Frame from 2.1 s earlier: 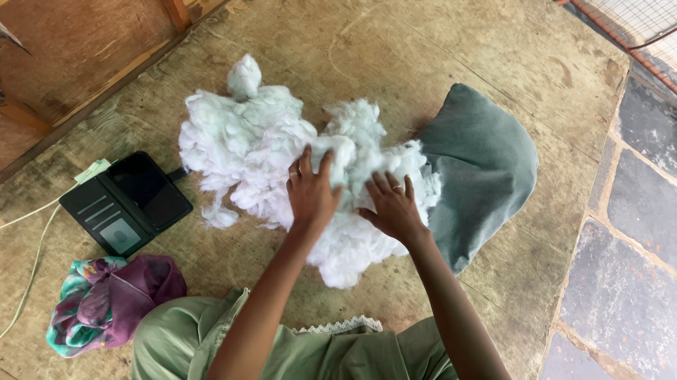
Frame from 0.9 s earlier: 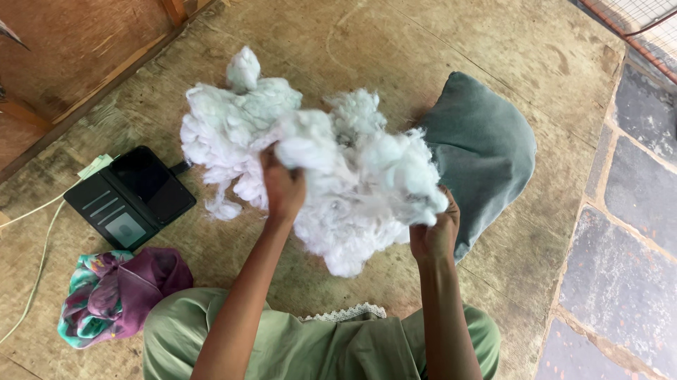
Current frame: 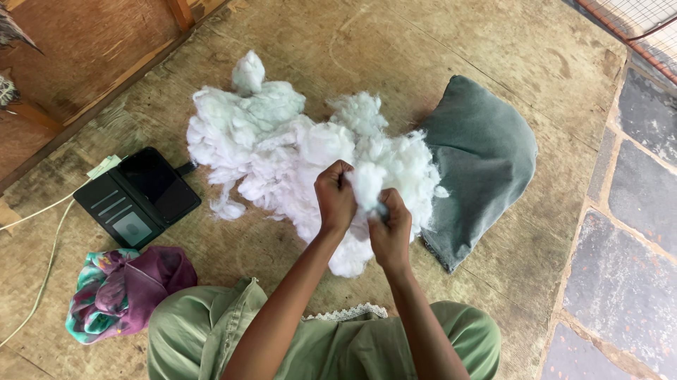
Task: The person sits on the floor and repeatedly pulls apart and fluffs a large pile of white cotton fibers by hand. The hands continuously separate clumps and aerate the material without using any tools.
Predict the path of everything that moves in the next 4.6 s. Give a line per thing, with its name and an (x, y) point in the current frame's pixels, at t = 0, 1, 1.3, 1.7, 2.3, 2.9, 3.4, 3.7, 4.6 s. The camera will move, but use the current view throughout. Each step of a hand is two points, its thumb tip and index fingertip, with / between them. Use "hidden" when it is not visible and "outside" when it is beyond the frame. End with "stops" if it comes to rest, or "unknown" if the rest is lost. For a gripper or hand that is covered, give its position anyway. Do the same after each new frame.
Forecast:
left hand: (345, 182)/(356, 180) (335, 144)/(336, 172) (342, 158)/(339, 189) (350, 157)/(343, 188) (378, 176)/(370, 179) (361, 162)/(361, 172) (328, 151)/(338, 159) (339, 168)/(345, 173) (320, 154)/(325, 161)
right hand: (375, 217)/(378, 209) (356, 248)/(360, 253) (364, 209)/(375, 195) (360, 244)/(361, 239) (383, 205)/(390, 187) (383, 195)/(391, 180) (387, 217)/(388, 203) (374, 223)/(364, 201) (356, 257)/(352, 250)

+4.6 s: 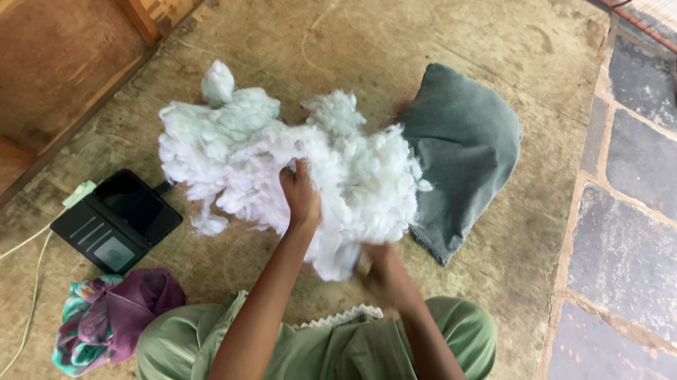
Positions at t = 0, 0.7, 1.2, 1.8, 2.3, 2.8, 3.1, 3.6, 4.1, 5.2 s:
left hand: (302, 159)/(307, 165) (330, 169)/(334, 172) (315, 152)/(316, 153) (338, 182)/(318, 160) (340, 181)/(340, 172) (358, 198)/(359, 188) (346, 191)/(342, 183) (355, 210)/(353, 211) (352, 200)/(347, 199) (352, 223)/(349, 218)
right hand: (344, 261)/(339, 254) (361, 208)/(367, 214) (351, 223)/(360, 206) (385, 197)/(394, 189) (365, 229)/(377, 216) (368, 230)/(371, 234) (382, 241)/(382, 234) (371, 211)/(374, 206) (366, 212)/(365, 207) (366, 215)/(368, 216)

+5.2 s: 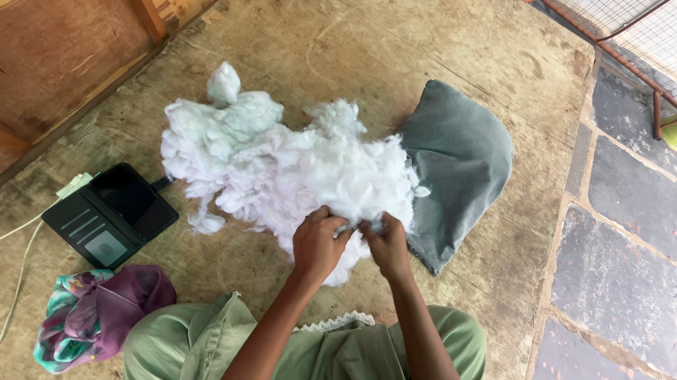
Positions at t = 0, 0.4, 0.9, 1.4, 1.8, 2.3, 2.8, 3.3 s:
left hand: (349, 228)/(346, 223) (351, 231)/(348, 221) (325, 203)/(324, 203) (339, 213)/(336, 211) (342, 216)/(339, 215) (326, 222)/(328, 218) (349, 205)/(351, 202) (347, 215)/(346, 213)
right hand: (362, 222)/(363, 222) (364, 220)/(366, 216) (384, 230)/(387, 224) (352, 210)/(362, 196) (355, 212)/(361, 203) (396, 196)/(402, 194) (360, 213)/(362, 202) (372, 203)/(381, 188)

